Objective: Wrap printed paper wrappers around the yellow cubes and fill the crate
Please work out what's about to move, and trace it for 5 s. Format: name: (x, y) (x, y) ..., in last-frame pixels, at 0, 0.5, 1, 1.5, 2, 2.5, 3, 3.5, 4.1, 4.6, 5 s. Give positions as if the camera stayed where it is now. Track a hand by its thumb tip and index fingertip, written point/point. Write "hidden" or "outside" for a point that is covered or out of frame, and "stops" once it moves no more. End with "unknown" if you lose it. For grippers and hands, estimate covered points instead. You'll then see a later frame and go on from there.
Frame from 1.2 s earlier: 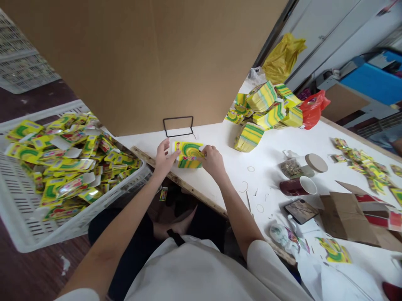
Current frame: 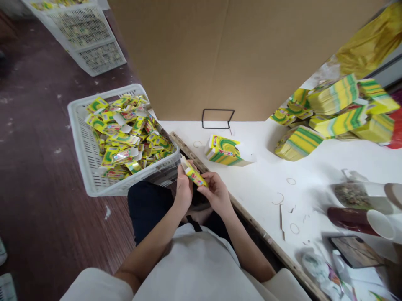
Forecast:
yellow-green printed wrapper: (194, 174) (200, 187) (209, 190) (206, 184) (203, 187) (140, 140) hidden hidden hidden hidden hidden
yellow-green printed wrapper: hidden hidden hidden hidden hidden (226, 145) (220, 147) (192, 176) (205, 183) (205, 189) (204, 184)
left hand: (181, 171)/(193, 167) (204, 203)/(199, 166) (210, 198)/(211, 173) (204, 193)/(204, 172) (203, 196)/(206, 178) (179, 162)/(145, 141) (203, 181)/(197, 163) (191, 177)/(197, 169) (207, 200)/(202, 174) (203, 197)/(206, 177) (202, 193)/(200, 176)
right hand: (196, 188)/(200, 179) (215, 189)/(203, 191) (214, 180)/(205, 170) (213, 189)/(206, 173) (209, 196)/(203, 188) (240, 157)/(241, 152) (226, 162)/(232, 160) (196, 191)/(201, 181) (212, 188)/(213, 175) (210, 184)/(203, 170) (212, 188)/(203, 173)

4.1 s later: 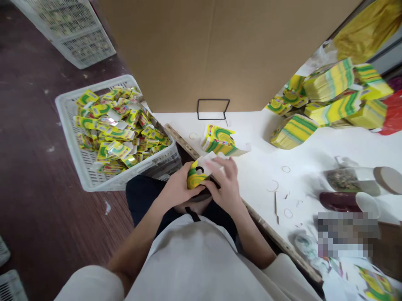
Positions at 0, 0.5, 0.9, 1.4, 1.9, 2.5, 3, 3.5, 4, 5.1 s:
yellow-green printed wrapper: hidden hidden hidden (221, 134) (219, 136) (187, 165) (192, 164) (198, 172) (203, 177) (201, 174)
left hand: (203, 189)/(197, 164) (199, 186)/(201, 166) (197, 182)/(195, 166) (194, 178)/(192, 160) (185, 166)/(174, 149) (191, 163)/(198, 155) (184, 163)/(191, 158) (202, 188)/(196, 162) (203, 187)/(203, 169) (201, 184)/(201, 160)
right hand: (207, 176)/(207, 163) (205, 172)/(198, 160) (207, 177)/(198, 163) (201, 178)/(203, 157) (226, 142)/(233, 141) (196, 178)/(203, 177) (196, 177)/(199, 171) (206, 175)/(199, 170) (204, 175)/(201, 155) (205, 182)/(199, 176)

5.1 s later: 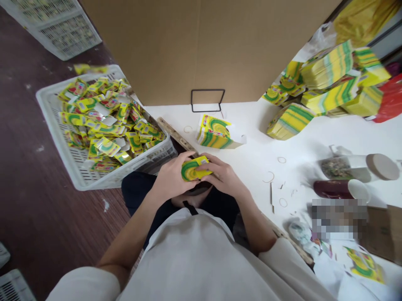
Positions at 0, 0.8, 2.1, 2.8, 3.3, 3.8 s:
yellow-green printed wrapper: (215, 125) (218, 124) (173, 163) (185, 162) (195, 163) (199, 170)
left hand: (197, 179)/(196, 154) (187, 167)/(176, 146) (171, 153)/(180, 156) (184, 157)/(181, 158) (203, 182)/(192, 150) (206, 180)/(197, 155)
right hand: (201, 177)/(195, 170) (224, 134)/(232, 132) (180, 186)/(186, 176) (196, 167)/(195, 167) (195, 173)/(187, 173) (199, 158)/(192, 151)

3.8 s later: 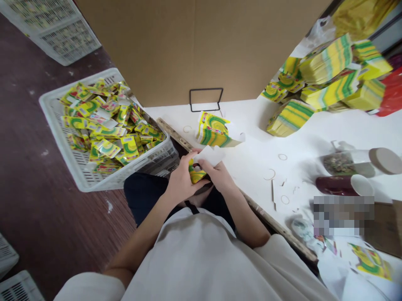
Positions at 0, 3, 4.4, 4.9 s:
yellow-green printed wrapper: (215, 124) (221, 125) (222, 123) (223, 122)
right hand: (198, 157)/(191, 150) (227, 136)/(230, 133) (226, 135)/(232, 131) (225, 135)/(233, 131)

